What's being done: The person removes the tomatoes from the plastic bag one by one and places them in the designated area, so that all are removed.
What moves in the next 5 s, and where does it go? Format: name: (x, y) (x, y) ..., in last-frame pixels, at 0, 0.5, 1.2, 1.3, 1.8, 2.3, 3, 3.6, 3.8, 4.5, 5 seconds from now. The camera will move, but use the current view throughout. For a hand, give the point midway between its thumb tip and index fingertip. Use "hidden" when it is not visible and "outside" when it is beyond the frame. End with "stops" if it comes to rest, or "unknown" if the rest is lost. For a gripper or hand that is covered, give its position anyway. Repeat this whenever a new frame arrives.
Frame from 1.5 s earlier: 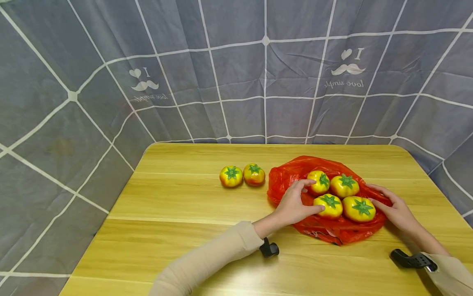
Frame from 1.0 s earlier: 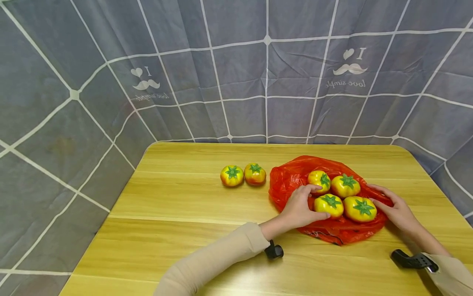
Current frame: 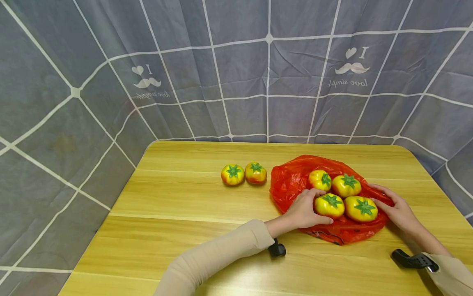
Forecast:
yellow-red tomato: (330, 206) (330, 206) (330, 205) (330, 205) (330, 205) (330, 204) (327, 192) (309, 179) (301, 178) (271, 177) (245, 172)
left hand: (328, 207) (329, 208) (329, 206) (329, 207) (328, 207) (329, 206) (327, 192) (307, 180) (299, 179) (268, 177) (242, 174)

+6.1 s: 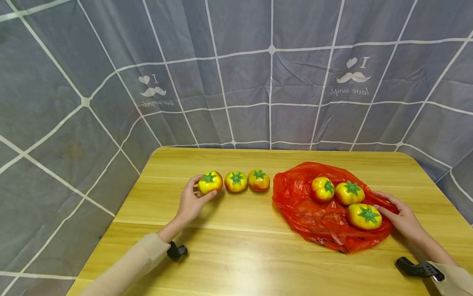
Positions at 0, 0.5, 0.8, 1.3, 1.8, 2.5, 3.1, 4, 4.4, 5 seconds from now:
left hand: (206, 184) (205, 182) (206, 182) (207, 181) (209, 181) (207, 181) (211, 177) (241, 184) (259, 184) (280, 184)

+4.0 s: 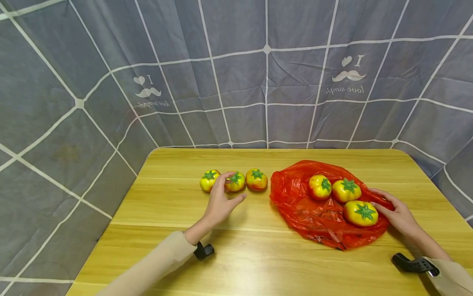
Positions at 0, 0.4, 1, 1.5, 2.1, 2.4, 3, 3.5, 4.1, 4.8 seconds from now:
left hand: (238, 184) (256, 184) (278, 183) (294, 182) (308, 182) (311, 180) (317, 178) (320, 181) (320, 184) (321, 186)

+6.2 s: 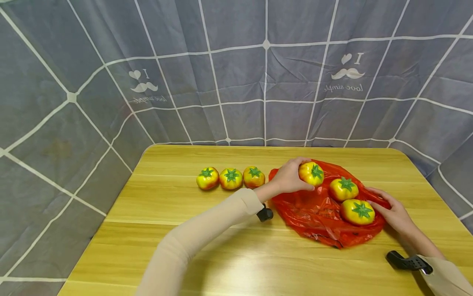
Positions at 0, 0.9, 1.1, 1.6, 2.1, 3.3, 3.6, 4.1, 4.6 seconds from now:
yellow-red tomato: (311, 173) (296, 171) (289, 171) (276, 175) (264, 183) (256, 197) stops
left hand: (311, 174) (295, 171) (289, 171) (275, 175) (263, 183) (254, 197) stops

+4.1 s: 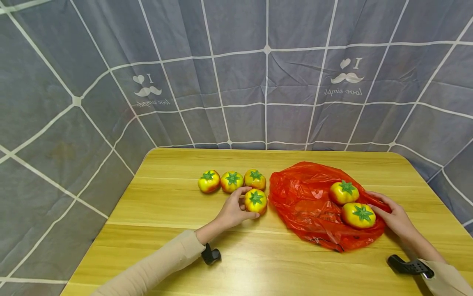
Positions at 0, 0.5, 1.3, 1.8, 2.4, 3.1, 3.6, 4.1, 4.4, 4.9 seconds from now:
left hand: (253, 202) (253, 202) (251, 200) (251, 195) (265, 194) (296, 195) (320, 199) (339, 202) (349, 206) (358, 211)

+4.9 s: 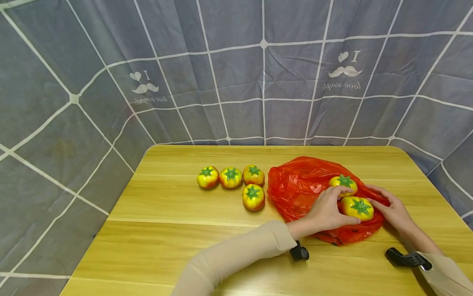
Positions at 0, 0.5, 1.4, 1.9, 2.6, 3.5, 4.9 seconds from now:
yellow-red tomato: (357, 209) (357, 209) (357, 209) (357, 208) (357, 207) (356, 207) (329, 187)
left hand: (355, 206) (355, 205) (355, 207) (354, 206) (354, 206) (355, 208) (325, 189)

